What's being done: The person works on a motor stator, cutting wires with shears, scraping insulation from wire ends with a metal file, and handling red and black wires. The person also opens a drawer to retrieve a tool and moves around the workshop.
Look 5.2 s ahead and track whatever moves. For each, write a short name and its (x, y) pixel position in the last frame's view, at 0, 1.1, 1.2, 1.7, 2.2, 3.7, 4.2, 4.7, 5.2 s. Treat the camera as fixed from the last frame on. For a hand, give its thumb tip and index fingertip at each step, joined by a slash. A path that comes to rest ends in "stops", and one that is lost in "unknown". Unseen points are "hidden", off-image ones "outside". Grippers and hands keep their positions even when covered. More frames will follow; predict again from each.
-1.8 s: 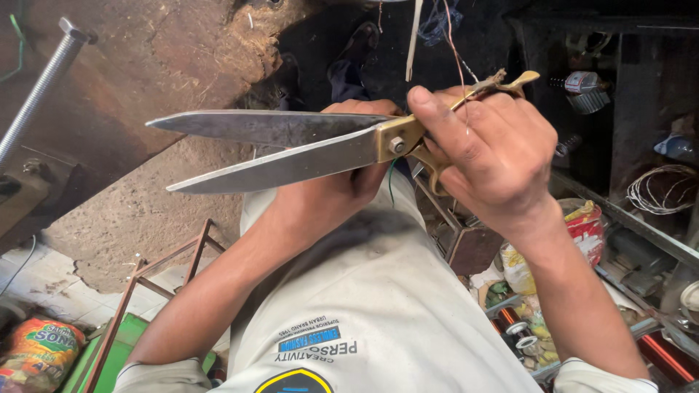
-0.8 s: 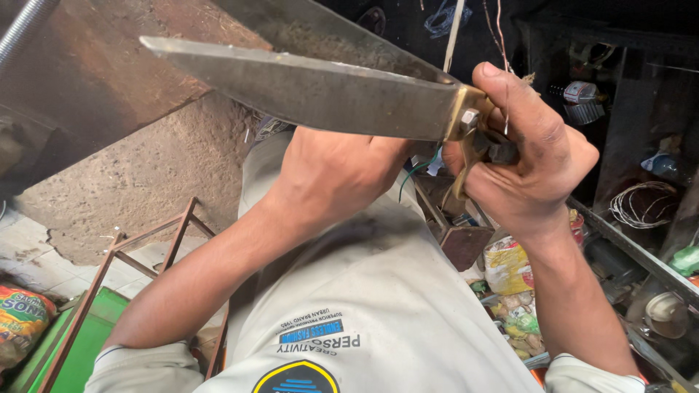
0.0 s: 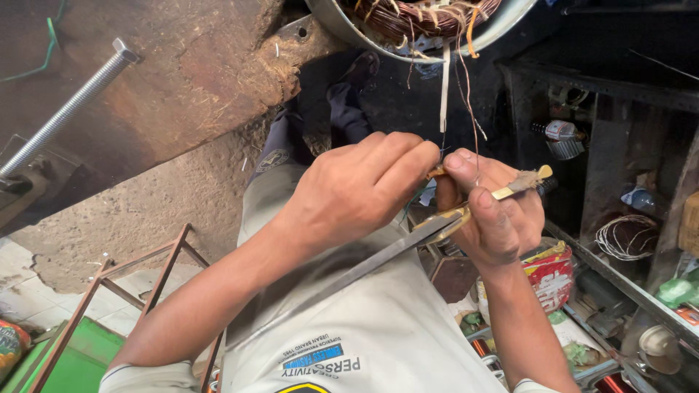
large brass-handled shears: (415, 238) (456, 231) (456, 226) (462, 195) (475, 185) (489, 169) (691, 123) outside outside
green wire with yellowish sleeve: (435, 172) (380, 145) (374, 145) (342, 155) (335, 158) (318, 184) (477, 51) (458, 4) outside
left hand: (412, 178)/(426, 149) (371, 143)/(375, 127) (364, 145)/(364, 129) (353, 155)/(343, 139) (357, 159)/(342, 142) (355, 189)/(332, 161) (494, 44)/outside (439, 7)/outside outside
right hand: (436, 171)/(482, 191) (436, 266)/(460, 211) (440, 255)/(458, 203) (461, 222)/(465, 173) (490, 208)/(481, 158) (469, 179)/(489, 159) (624, 126)/(631, 124) outside outside

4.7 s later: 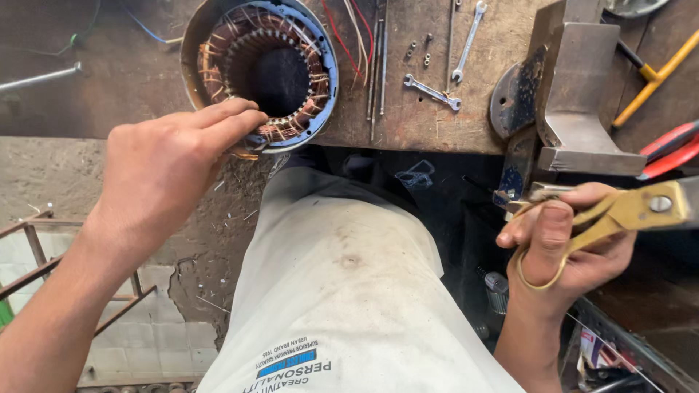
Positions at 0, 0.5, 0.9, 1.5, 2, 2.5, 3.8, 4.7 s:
large brass-handled shears: (655, 205) (494, 74) (472, 66) (462, 39) stops
green wire with yellowish sleeve: (240, 154) (118, 104) (117, 124) (121, 113) (160, 187) (202, 146) (205, 104) (173, 111)
left hand: (229, 150)/(257, 118) (193, 114)/(236, 94) (192, 112)/(218, 98) (183, 126)/(218, 97) (139, 114)/(137, 67) (145, 67)/(143, 44) (129, 39)/(116, 19) (35, 74)/(31, 58)
right hand: (554, 208)/(566, 207) (444, 127)/(484, 101) (454, 129)/(486, 95) (363, 107)/(371, 71) (225, 137)/(239, 104) (229, 118)/(242, 110) (217, 117)/(226, 112) (228, 121)/(229, 100)

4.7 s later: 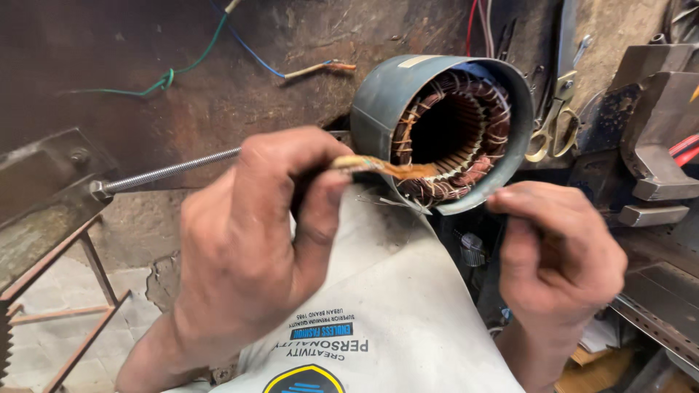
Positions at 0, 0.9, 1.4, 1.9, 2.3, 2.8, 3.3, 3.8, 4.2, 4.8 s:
green wire with yellowish sleeve: (355, 164) outside outside (630, 23) stops
left hand: (344, 178)/(319, 153) outside (621, 221)/(612, 202) (444, 349)/(421, 333) (371, 255)/(346, 225) (383, 271)/(369, 260) (319, 247)/(317, 227) (355, 262)/(357, 240) (377, 268)/(362, 253) (450, 187)/(452, 173)
right hand: (510, 205)/(513, 185) outside outside outside (431, 252)/(419, 238) (453, 245)/(445, 255) (408, 226)/(422, 217) (489, 222)/(500, 223) (523, 195)/(521, 191) (521, 210)/(517, 204)

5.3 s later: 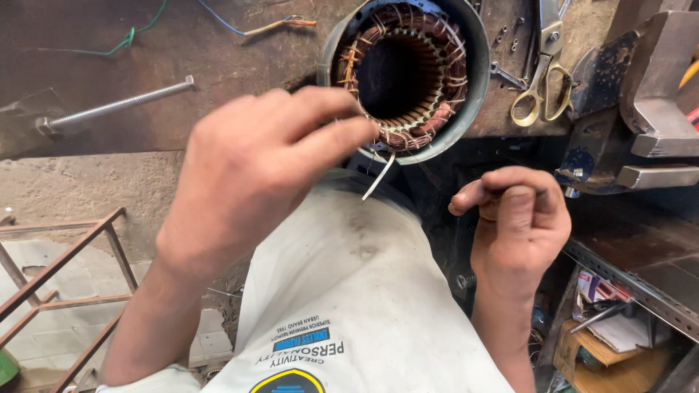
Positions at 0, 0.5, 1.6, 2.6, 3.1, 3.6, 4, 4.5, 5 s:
left hand: (328, 157)/(359, 134) (353, 146)/(364, 137) unknown
right hand: (508, 184)/(494, 177) (404, 125)/(399, 99) outside (355, 31)/(361, 24) (398, 62)/(408, 34) outside (469, 162)/(459, 140) outside (698, 102)/outside

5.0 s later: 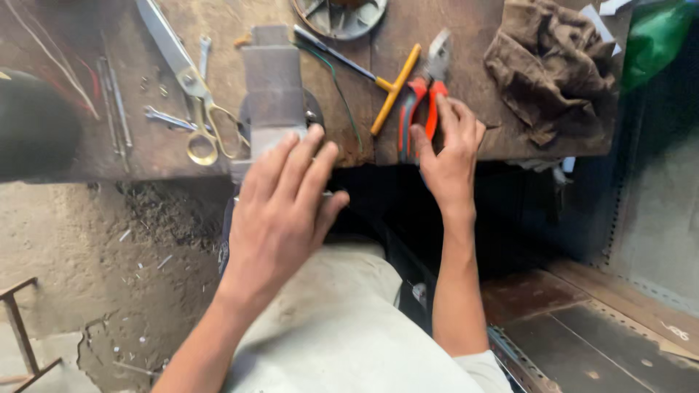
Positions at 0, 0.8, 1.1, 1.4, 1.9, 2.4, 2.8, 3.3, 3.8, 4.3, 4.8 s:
metal tool drawer: hidden (470, 188) (469, 192) (466, 204) (487, 198) (479, 189) (479, 194) (472, 209) (441, 197) (460, 204) (485, 185)
left hand: (340, 192)/(326, 145) (334, 172)/(338, 156) (379, 219)/(394, 221) (424, 227)/(403, 208) (441, 226)/(420, 214) (404, 214)/(405, 211) (402, 220)/(398, 213) (397, 220)/(393, 215) (379, 209)/(391, 210) (401, 215)/(409, 207) (432, 222)/(409, 202)
right hand: (423, 127)/(449, 104) (460, 215)/(449, 207) (472, 225)/(450, 215) (486, 247)/(455, 228) (490, 190)/(494, 180) (493, 219)/(484, 211) (430, 164)/(422, 152) (451, 171)/(439, 166) (422, 164)/(399, 157) (431, 184)/(415, 175) (461, 210)/(461, 186)

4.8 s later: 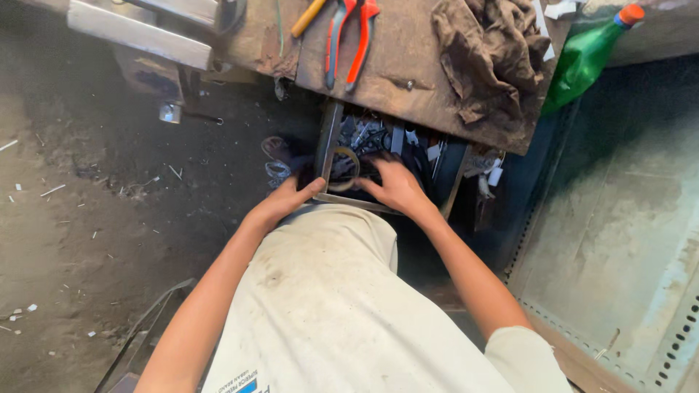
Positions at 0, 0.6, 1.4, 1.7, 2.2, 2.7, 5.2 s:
metal tool drawer: (388, 162) (396, 160) (398, 167) (394, 176) (394, 170) (393, 154) (374, 178)
left hand: (324, 181)/(316, 165) (338, 178)/(322, 158) (342, 188)/(322, 165) (349, 174)/(328, 163) (343, 187)/(324, 167) (339, 181)/(318, 156) (330, 192)/(306, 176)
right hand: (360, 181)/(367, 159) (414, 168)/(427, 140) (427, 167)/(428, 148) (393, 178)/(408, 148) (397, 188)/(419, 159) (399, 209)/(404, 176) (407, 162)/(412, 158)

